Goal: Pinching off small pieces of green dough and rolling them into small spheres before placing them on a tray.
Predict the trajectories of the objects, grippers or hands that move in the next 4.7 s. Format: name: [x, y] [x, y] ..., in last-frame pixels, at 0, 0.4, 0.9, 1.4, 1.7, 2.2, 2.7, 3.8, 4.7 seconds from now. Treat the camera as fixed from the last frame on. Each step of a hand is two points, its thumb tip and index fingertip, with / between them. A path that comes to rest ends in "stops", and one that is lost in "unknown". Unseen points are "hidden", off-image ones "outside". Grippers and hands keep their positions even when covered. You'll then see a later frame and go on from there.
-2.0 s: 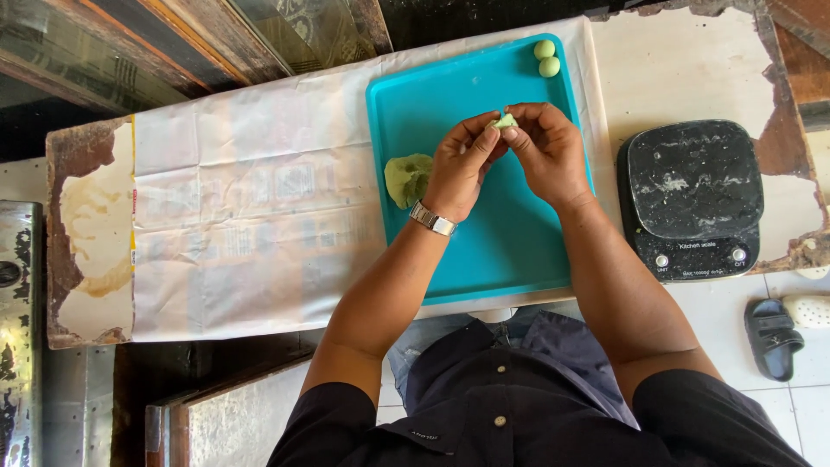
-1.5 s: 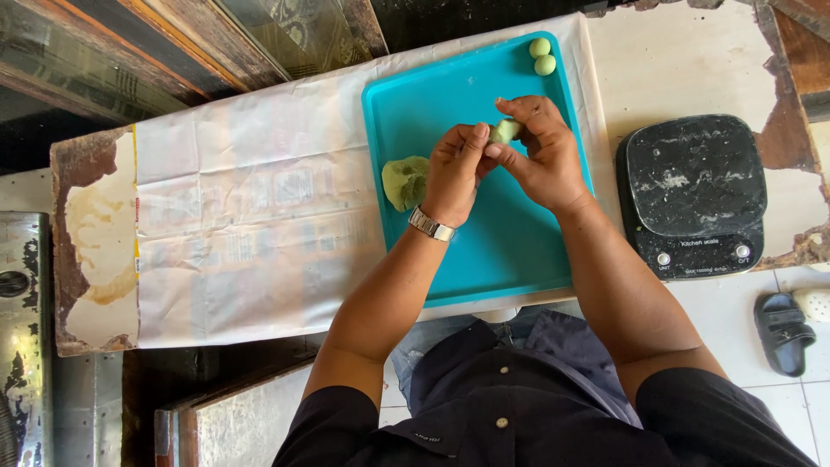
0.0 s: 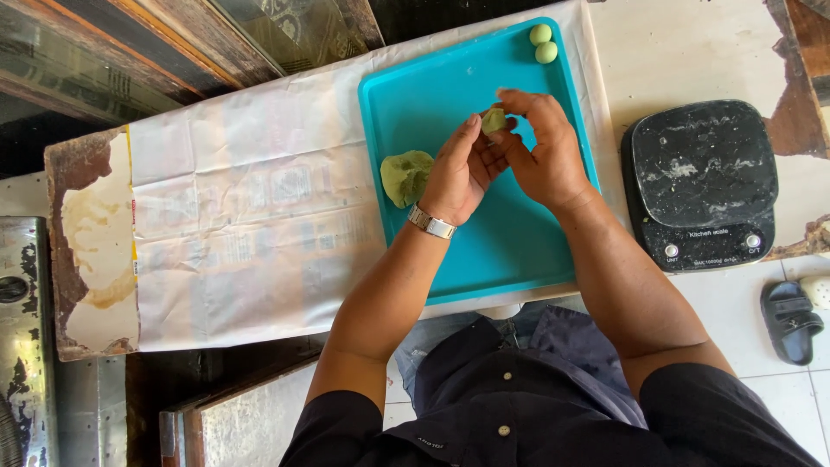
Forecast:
small green dough ball: [493, 122] [494, 120] [494, 119] [497, 115] [501, 118] [500, 128] [502, 126] [501, 138] [494, 131]
right hand: [495, 130]/[495, 104] [495, 130]/[501, 102] [504, 124]/[506, 104] [508, 122]/[509, 100] [503, 125]/[505, 99] [500, 136]/[505, 109] [497, 134]/[501, 106] [485, 155]/[498, 111] [493, 142]/[494, 110]

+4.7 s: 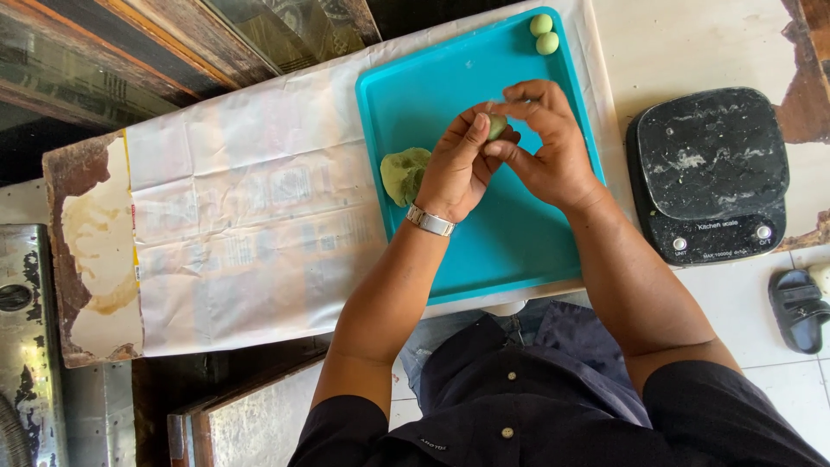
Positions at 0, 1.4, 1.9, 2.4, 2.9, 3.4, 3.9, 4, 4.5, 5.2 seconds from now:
left hand: [480, 117]/[497, 104] [481, 114]/[485, 120] [489, 122]/[504, 95] [480, 117]/[498, 101] [494, 127]/[495, 96] [497, 128]/[496, 95] [499, 130]/[491, 93] [503, 135]/[492, 94] [478, 115]/[475, 93] [492, 127]/[491, 97]
right hand: [494, 137]/[494, 105] [492, 135]/[500, 101] [487, 143]/[493, 113] [496, 142]/[499, 110] [493, 150]/[499, 108] [491, 149]/[498, 122] [488, 153]/[497, 115] [493, 147]/[500, 125] [512, 126]/[524, 124] [490, 144]/[504, 117]

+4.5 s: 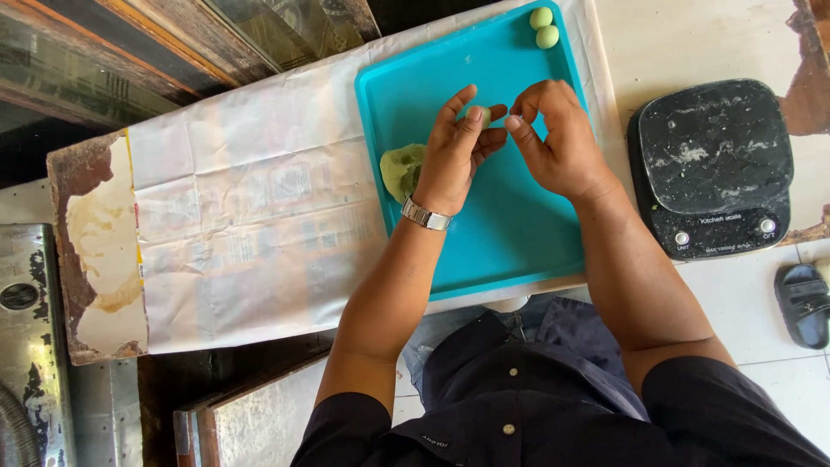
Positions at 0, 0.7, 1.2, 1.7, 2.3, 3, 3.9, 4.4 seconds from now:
small green dough ball: [481, 117] [505, 126] [506, 128] [505, 130] [496, 116] [495, 108] [503, 107] [502, 121]
left hand: [479, 111]/[476, 89] [493, 122]/[491, 92] [503, 128]/[490, 86] [499, 125]/[489, 87] [491, 120]/[489, 91] [489, 117]/[501, 96] [491, 121]/[492, 104] [489, 120]/[494, 114]
right hand: [513, 121]/[525, 119] [491, 140]/[504, 112] [490, 140]/[498, 111] [487, 147]/[494, 108] [494, 135]/[498, 98] [493, 130]/[500, 82] [509, 114]/[512, 87] [492, 137]/[498, 102]

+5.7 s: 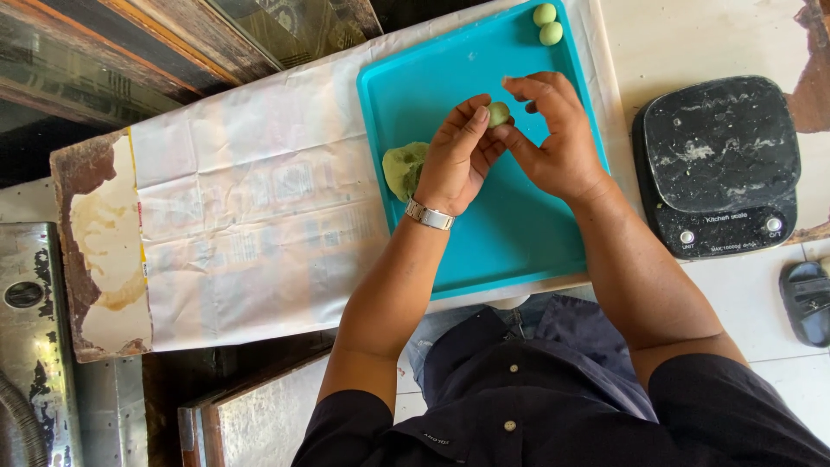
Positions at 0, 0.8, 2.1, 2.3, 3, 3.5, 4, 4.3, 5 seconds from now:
small green dough ball: [497, 114] [494, 119] [512, 113] [512, 109] [514, 111] [512, 104] [512, 105] [509, 105] [505, 106]
left hand: [480, 111]/[491, 102] [500, 118]/[502, 103] [508, 117]/[513, 98] [507, 114]/[512, 92] [501, 111]/[509, 102] [501, 114]/[504, 96] [499, 115]/[501, 96] [496, 112]/[500, 100] [494, 108]/[499, 96]
right hand: [500, 124]/[505, 86] [510, 123]/[509, 115] [538, 95]/[529, 76] [518, 116]/[516, 93] [516, 114]/[518, 97] [514, 113]/[521, 88] [511, 117]/[517, 88] [509, 118]/[515, 89] [502, 123]/[505, 91]

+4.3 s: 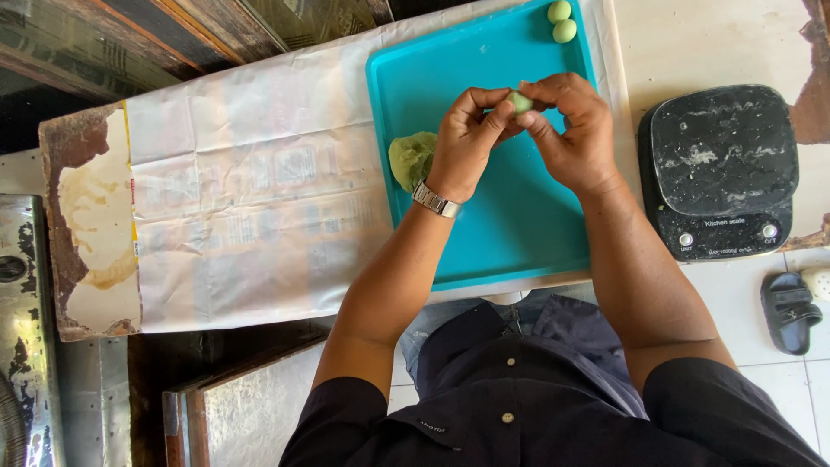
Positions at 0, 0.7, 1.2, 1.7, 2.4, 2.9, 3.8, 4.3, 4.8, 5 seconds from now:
right hand: [518, 115]/[526, 87] [510, 121]/[516, 88] [512, 115]/[518, 80] [514, 119]/[528, 82] [507, 122]/[515, 91] [507, 120]/[515, 85] [505, 124]/[516, 86] [540, 102]/[540, 89] [502, 126]/[513, 89] [508, 122]/[513, 86]

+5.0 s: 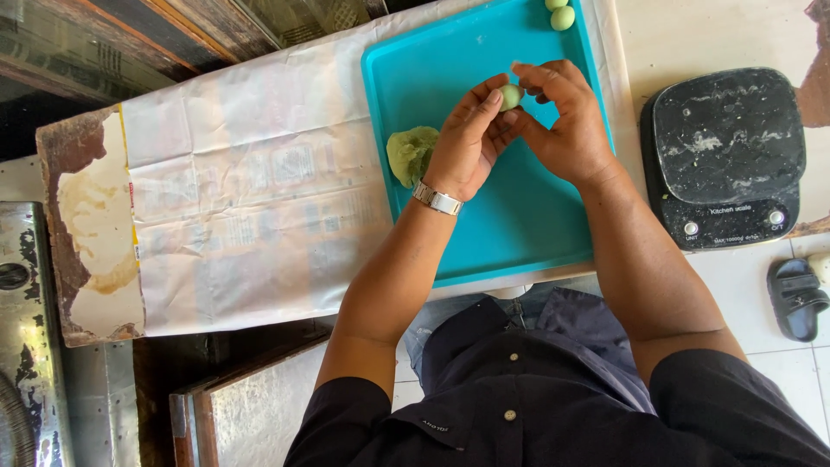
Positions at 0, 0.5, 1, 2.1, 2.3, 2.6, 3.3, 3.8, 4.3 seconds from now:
small green dough ball: [508, 97] [507, 91] [509, 94] [512, 98] [503, 105] [528, 121] [519, 105] [515, 101] [512, 97]
left hand: [496, 95]/[508, 79] [500, 100]/[501, 74] [509, 104]/[503, 85] [506, 95]/[509, 89] [507, 105]/[507, 91] [524, 126]/[530, 99] [519, 114]/[522, 95] [508, 104]/[512, 89] [508, 100]/[510, 85]
right hand: [507, 112]/[511, 75] [516, 107]/[528, 83] [524, 100]/[530, 95] [533, 91]/[544, 79] [511, 92]/[518, 85] [419, 132]/[413, 144] [409, 144]/[388, 123] [450, 93]/[443, 86] [520, 102]/[526, 90]

